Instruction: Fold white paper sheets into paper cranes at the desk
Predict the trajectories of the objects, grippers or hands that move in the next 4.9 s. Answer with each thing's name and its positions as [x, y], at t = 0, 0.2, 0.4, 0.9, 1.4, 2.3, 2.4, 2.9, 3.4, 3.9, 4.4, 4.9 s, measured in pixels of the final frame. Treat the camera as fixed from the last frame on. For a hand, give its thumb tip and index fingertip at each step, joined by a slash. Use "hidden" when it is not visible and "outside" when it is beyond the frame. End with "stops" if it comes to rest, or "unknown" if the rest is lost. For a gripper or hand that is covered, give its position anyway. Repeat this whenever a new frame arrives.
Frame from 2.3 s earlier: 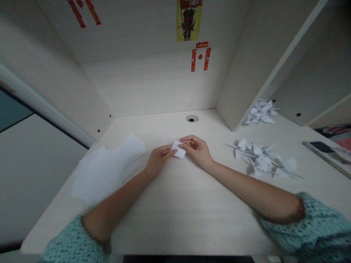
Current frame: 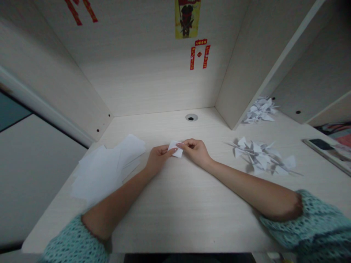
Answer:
small folded white paper: [175, 149] [176, 148] [176, 148] [177, 148] [178, 147] [172, 141] stops
left hand: [176, 149]/[177, 153] [177, 149]/[177, 153] [177, 148]/[179, 152] [176, 148]/[179, 151] [177, 149]/[176, 155] [174, 147]/[176, 153] [174, 147]/[175, 153] [174, 146]/[176, 153] [176, 148]/[178, 154] [174, 147]/[174, 153] [174, 147]/[170, 157] [172, 146]/[168, 156]

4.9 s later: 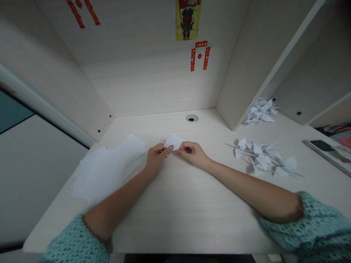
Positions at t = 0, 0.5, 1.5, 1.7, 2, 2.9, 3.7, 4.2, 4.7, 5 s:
small folded white paper: [173, 142] [173, 142] [176, 146] [175, 148] [176, 152] [173, 142] stops
left hand: [173, 147]/[168, 156] [166, 142]/[170, 153] [173, 146]/[173, 151] [171, 145]/[171, 150] [174, 148]/[173, 154] [171, 146]/[173, 142] [172, 147]/[173, 142] [176, 150]/[175, 144] [172, 147]/[173, 144] [173, 147]/[172, 144]
right hand: [175, 151]/[180, 155] [175, 152]/[179, 156] [178, 147]/[182, 144] [175, 153]/[179, 148] [178, 148]/[177, 142] [176, 151]/[174, 142] [177, 150]/[174, 142] [179, 145]/[178, 147] [179, 146]/[179, 146] [179, 147]/[177, 142]

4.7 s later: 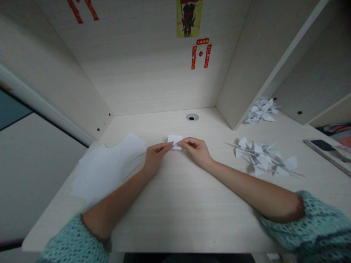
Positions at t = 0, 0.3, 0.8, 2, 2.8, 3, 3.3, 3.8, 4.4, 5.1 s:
left hand: [172, 146]/[173, 143] [173, 146]/[172, 143] [169, 144]/[169, 141] [172, 147]/[173, 148] stops

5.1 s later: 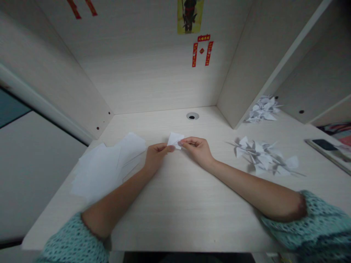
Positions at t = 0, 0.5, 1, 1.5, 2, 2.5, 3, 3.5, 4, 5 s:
right hand: [180, 143]/[179, 143] [180, 143]/[180, 143] [180, 143]/[180, 143] [180, 143]/[181, 143] [181, 141]/[193, 140] [182, 141]/[193, 140] [180, 144]/[189, 142] [180, 143]/[191, 143] [182, 141]/[189, 137] [182, 142]/[187, 136]

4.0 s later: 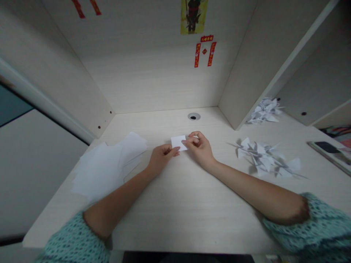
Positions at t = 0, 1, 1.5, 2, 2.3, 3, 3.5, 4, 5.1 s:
left hand: [179, 148]/[176, 156] [178, 147]/[176, 155] [180, 150]/[178, 156] [176, 145]/[175, 154] [173, 143]/[171, 152] [179, 150]/[178, 147] [174, 145]/[173, 144] [172, 142]/[170, 144] [173, 144]/[171, 146]
right hand: [183, 141]/[190, 138] [184, 143]/[189, 137] [185, 139]/[191, 136] [183, 144]/[183, 141] [181, 146]/[185, 140] [183, 142]/[180, 141] [177, 150]/[175, 142] [180, 146]/[179, 144] [180, 145]/[181, 142]

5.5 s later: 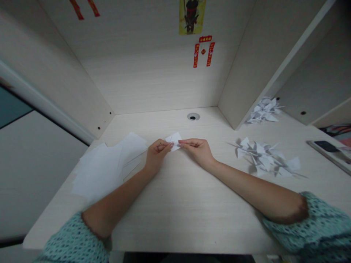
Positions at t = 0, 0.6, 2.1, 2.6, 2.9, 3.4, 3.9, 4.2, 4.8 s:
left hand: [173, 145]/[170, 148] [173, 145]/[170, 149] [176, 147]/[162, 151] [174, 146]/[161, 150] [175, 147]/[163, 152] [173, 145]/[161, 151] [174, 146]/[163, 148] [175, 145]/[163, 139] [171, 142]/[164, 136]
right hand: [180, 145]/[179, 143] [180, 145]/[179, 143] [180, 147]/[180, 144] [180, 145]/[181, 142] [177, 149]/[181, 142] [179, 146]/[181, 142] [180, 145]/[185, 142] [180, 147]/[188, 146] [186, 139]/[182, 134]

